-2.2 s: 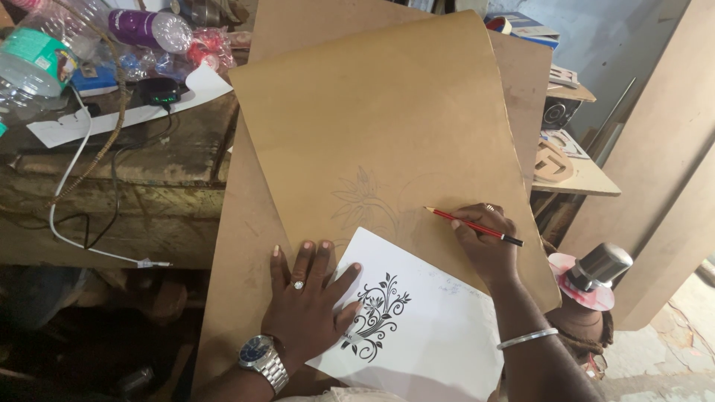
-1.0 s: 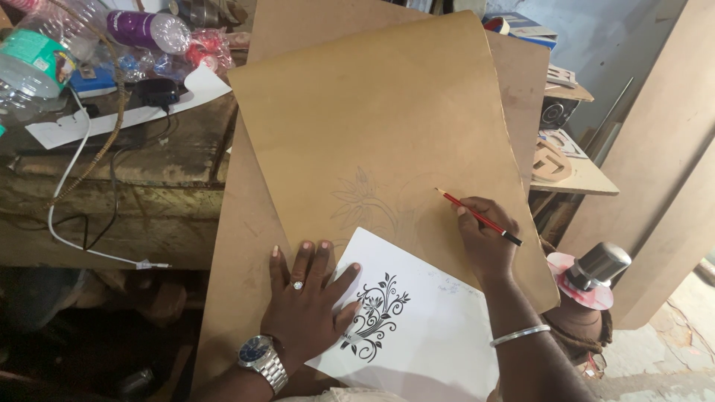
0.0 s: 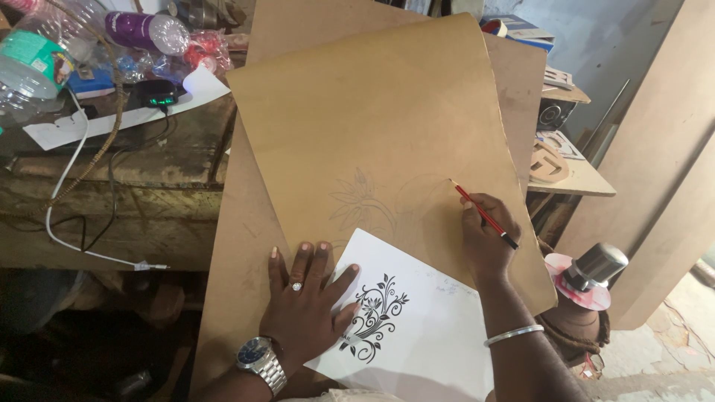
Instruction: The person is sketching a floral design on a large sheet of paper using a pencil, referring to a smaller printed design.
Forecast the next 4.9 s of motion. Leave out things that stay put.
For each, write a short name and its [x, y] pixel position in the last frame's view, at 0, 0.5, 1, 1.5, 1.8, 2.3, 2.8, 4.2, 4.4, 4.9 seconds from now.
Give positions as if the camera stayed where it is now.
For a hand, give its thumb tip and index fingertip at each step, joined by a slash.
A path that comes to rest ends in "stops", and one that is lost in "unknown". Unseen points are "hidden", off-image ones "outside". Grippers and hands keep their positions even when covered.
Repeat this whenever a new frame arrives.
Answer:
red pencil: [484, 213] [482, 214] [477, 218] [494, 218] [491, 217] [488, 218] [470, 223] [446, 232] [447, 229] [454, 224]
right hand: [470, 204]/[471, 198] [469, 207]/[468, 199] [462, 211]/[462, 206] [476, 213]/[475, 211] [475, 213]/[473, 210] [470, 213]/[471, 209] [452, 219]/[452, 214] [431, 228]/[432, 221] [433, 224]/[435, 217] [441, 215]/[444, 209]

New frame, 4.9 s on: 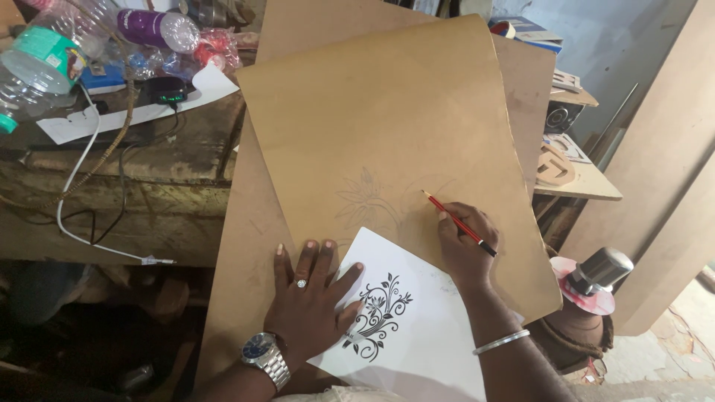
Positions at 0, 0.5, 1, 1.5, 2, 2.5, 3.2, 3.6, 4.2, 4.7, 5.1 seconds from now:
red pencil: [458, 223] [452, 228] [449, 234] [458, 227] [450, 233] [448, 235] [455, 229] [464, 227] [442, 314] stops
right hand: [445, 214]/[448, 208] [438, 223]/[439, 216] [433, 231]/[434, 225] [443, 219]/[446, 212] [435, 228]/[436, 222] [434, 231]/[435, 226] [441, 221]/[443, 215] [450, 219]/[451, 213] [425, 304]/[420, 294] [430, 310]/[429, 293] [428, 312]/[426, 296]

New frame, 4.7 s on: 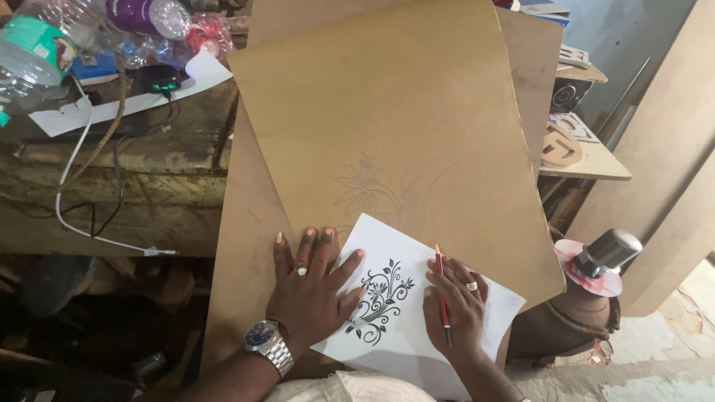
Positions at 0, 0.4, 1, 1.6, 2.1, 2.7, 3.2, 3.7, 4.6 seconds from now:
red pencil: [444, 296] [441, 297] [450, 263] [443, 224] [547, 202] [578, 101] [574, 114] [527, 144] [510, 172]
white sheet with printed floral design: [414, 307] [414, 308] [411, 279] [404, 236] [413, 205] [423, 196] [415, 194] [423, 180] [419, 188]
large brown paper with pencil sketch: [393, 147] [395, 147] [406, 122] [416, 134] [410, 113] [401, 73] [399, 73] [416, 55] [423, 67]
left hand: [360, 291]/[357, 251] [360, 292]/[359, 252] [359, 261]/[358, 219] [355, 216]/[355, 180] [357, 201]/[356, 163] [368, 197]/[367, 158] [364, 203]/[367, 165] [373, 185]/[373, 148] [372, 194]/[376, 156]
right hand: [432, 292]/[431, 275] [431, 294]/[429, 278] [437, 264]/[434, 244] [432, 229]/[427, 209] [518, 195]/[530, 186] [558, 99]/[559, 87] [556, 124]/[560, 102] [503, 149]/[517, 138] [482, 183]/[501, 158]

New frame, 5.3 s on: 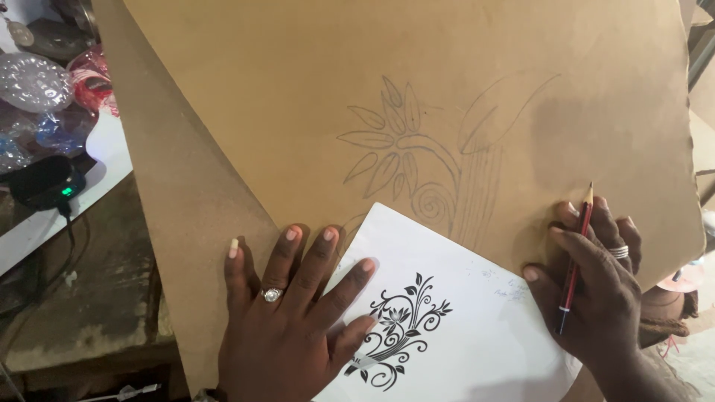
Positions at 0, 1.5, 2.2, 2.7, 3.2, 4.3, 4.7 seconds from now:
red pencil: [575, 258] [549, 204] [616, 150] [629, 187] [641, 221] [517, 328] [493, 316]
white sheet with printed floral design: [445, 322] [434, 384] [444, 399] outside [431, 399] [446, 328] [442, 325]
large brown paper with pencil sketch: [425, 106] [454, 126] [446, 109] [438, 131] [450, 111] [461, 95] [461, 95]
left hand: [371, 320]/[367, 260] [357, 401]/[321, 360] [381, 377]/[380, 312] [387, 367]/[375, 291] [389, 346]/[367, 289] [403, 341]/[371, 246] [376, 366]/[366, 248]
right hand: [529, 267]/[558, 231] [504, 227]/[530, 179] [576, 158]/[594, 122] unknown

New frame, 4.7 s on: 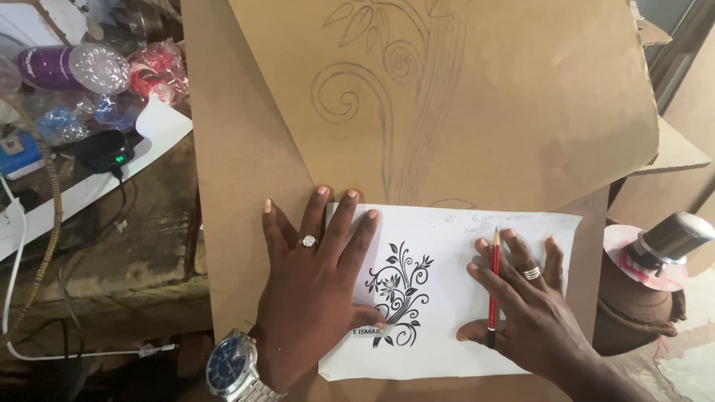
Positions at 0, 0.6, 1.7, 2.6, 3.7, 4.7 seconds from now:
red pencil: [494, 287] [521, 286] [708, 261] [599, 281] [501, 241] [508, 244]
white sheet with printed floral design: [445, 290] [464, 278] [507, 274] [488, 290] [451, 279] [446, 274]
left hand: [383, 326]/[374, 213] [390, 301]/[365, 241] [402, 334]/[385, 229] [398, 306]/[369, 291] [368, 271]/[396, 235] [392, 268]/[380, 227]
right hand: [461, 337]/[475, 263] [479, 322]/[506, 257] [636, 275]/[677, 240] [545, 307]/[574, 255] [480, 252]/[476, 225] [470, 264]/[485, 229]

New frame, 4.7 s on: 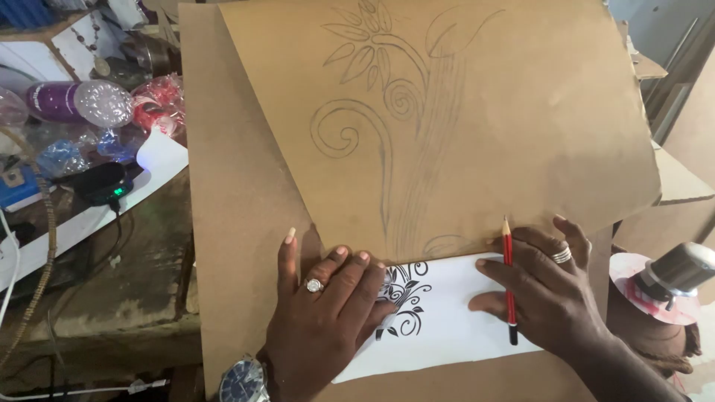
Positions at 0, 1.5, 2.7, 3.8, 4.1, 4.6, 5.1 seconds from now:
red pencil: [509, 280] [523, 278] [453, 318] [510, 286] [510, 285] [525, 293] [537, 304]
white sheet with printed floral design: [447, 313] [459, 321] [471, 311] [440, 309] [437, 312] [452, 317] [468, 330]
large brown paper with pencil sketch: [449, 117] [449, 125] [447, 123] [439, 116] [438, 115] [438, 117] [419, 122]
left hand: [391, 308]/[378, 266] [396, 320]/[361, 296] [373, 306]/[402, 278] [346, 330]/[346, 289] [332, 327]/[321, 292] [395, 319]/[397, 266] [403, 334]/[400, 280]
right hand: [472, 301]/[485, 265] [497, 283]/[502, 262] [443, 315]/[427, 296] [475, 288]/[495, 257] [474, 289]/[492, 260] [486, 296]/[506, 267] [498, 312]/[516, 279]

